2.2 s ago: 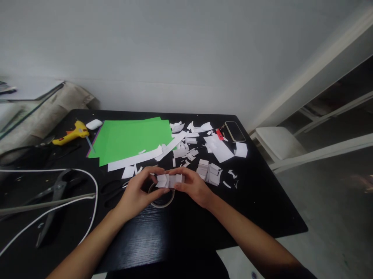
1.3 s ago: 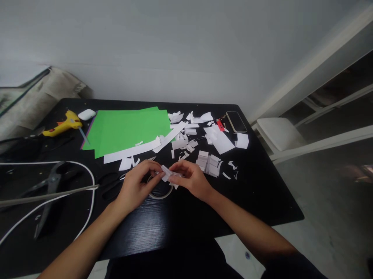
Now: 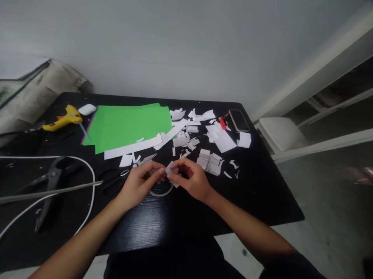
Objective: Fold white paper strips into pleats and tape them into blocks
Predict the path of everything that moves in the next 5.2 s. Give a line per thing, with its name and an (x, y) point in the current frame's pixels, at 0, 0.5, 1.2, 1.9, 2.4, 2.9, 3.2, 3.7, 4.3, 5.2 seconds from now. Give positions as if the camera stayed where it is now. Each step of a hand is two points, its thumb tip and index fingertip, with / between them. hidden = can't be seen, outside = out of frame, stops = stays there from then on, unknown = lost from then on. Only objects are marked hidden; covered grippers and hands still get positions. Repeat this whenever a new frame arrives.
left hand: (164, 170)/(167, 172) (166, 172)/(168, 172) (166, 174)/(167, 175) (165, 173)/(166, 175) (164, 173)/(164, 175) (167, 176)/(166, 176) (167, 175)/(165, 178) (165, 175)/(162, 181) (164, 176)/(162, 181) (165, 179)/(164, 184)
right hand: (168, 177)/(172, 169) (169, 174)/(170, 169) (169, 174)/(168, 174) (172, 172)/(170, 173) (174, 171)/(172, 173) (173, 174)/(170, 176) (173, 174)/(170, 176) (174, 174)/(171, 176) (174, 174)/(172, 176) (171, 177)/(169, 177)

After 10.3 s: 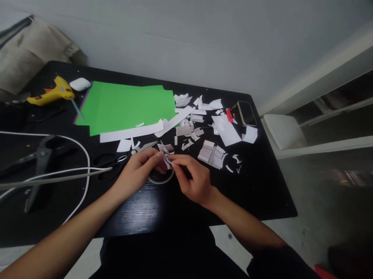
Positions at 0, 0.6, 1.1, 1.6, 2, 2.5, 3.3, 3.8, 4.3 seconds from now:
left hand: (167, 153)/(167, 164) (166, 158)/(168, 161) (167, 162)/(170, 161) (168, 165)/(170, 164) (169, 165)/(171, 164) (169, 165)/(170, 165) stops
right hand: (176, 166)/(170, 164) (179, 167)/(172, 164) (172, 163)/(171, 159) (173, 163)/(170, 164) (175, 163)/(171, 165) (177, 162)/(174, 164) (179, 161)/(178, 165) (181, 160)/(179, 165) (182, 160)/(181, 164)

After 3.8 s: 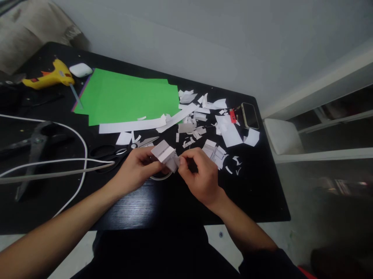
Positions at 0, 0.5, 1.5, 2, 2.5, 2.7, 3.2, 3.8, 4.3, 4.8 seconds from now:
pleated white paper strip: (165, 154) (165, 154) (163, 153) (158, 147) (163, 152) (164, 152) (176, 146) (177, 147) (176, 149) (174, 151)
small square of white paper: hidden hidden (183, 158) (188, 150) (183, 160) (171, 169) (173, 159) (167, 151) (170, 155) hidden
left hand: (168, 164)/(171, 165) (167, 163)/(169, 166) (166, 161)/(168, 164) (161, 155)/(163, 159) (161, 159)/(166, 161) (164, 162)/(165, 167) (171, 156)/(166, 156) (163, 153)/(163, 150) (160, 157)/(168, 157) (158, 156)/(165, 156)
right hand: (183, 158)/(181, 163) (184, 158)/(183, 161) (188, 154)/(187, 156) (198, 146)/(194, 152) (186, 151)/(186, 156) (177, 159)/(177, 164) (180, 152)/(178, 157) (178, 155)/(177, 150) (176, 158)/(187, 145) (180, 157)/(177, 145)

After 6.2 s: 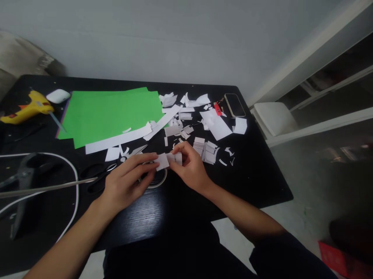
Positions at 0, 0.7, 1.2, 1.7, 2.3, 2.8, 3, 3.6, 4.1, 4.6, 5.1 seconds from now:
left hand: (152, 170)/(160, 167) (159, 177)/(163, 162) (157, 174)/(161, 162) stops
right hand: (167, 161)/(174, 155) (165, 163)/(174, 154) (164, 163)/(173, 155) (165, 163)/(173, 155) (163, 164)/(171, 157) (163, 164)/(170, 156) (163, 164)/(168, 155) (164, 163)/(166, 155) stops

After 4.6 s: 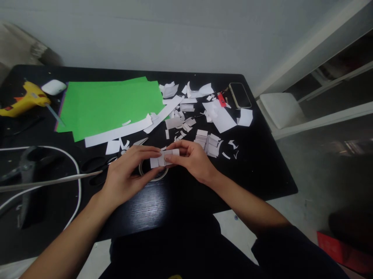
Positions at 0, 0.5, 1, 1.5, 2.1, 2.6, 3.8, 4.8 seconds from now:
left hand: (160, 166)/(161, 157) (160, 167)/(162, 159) (160, 167)/(159, 154) (158, 160)/(157, 158) (159, 158)/(157, 160) (160, 157)/(158, 160) (159, 154)/(158, 162) (161, 159)/(155, 170)
right hand: (164, 158)/(167, 150) (163, 159)/(167, 150) (161, 165)/(167, 151) (161, 165)/(167, 153) (161, 163)/(167, 152) (161, 161)/(166, 153) (160, 161)/(169, 148) (158, 157)/(163, 159)

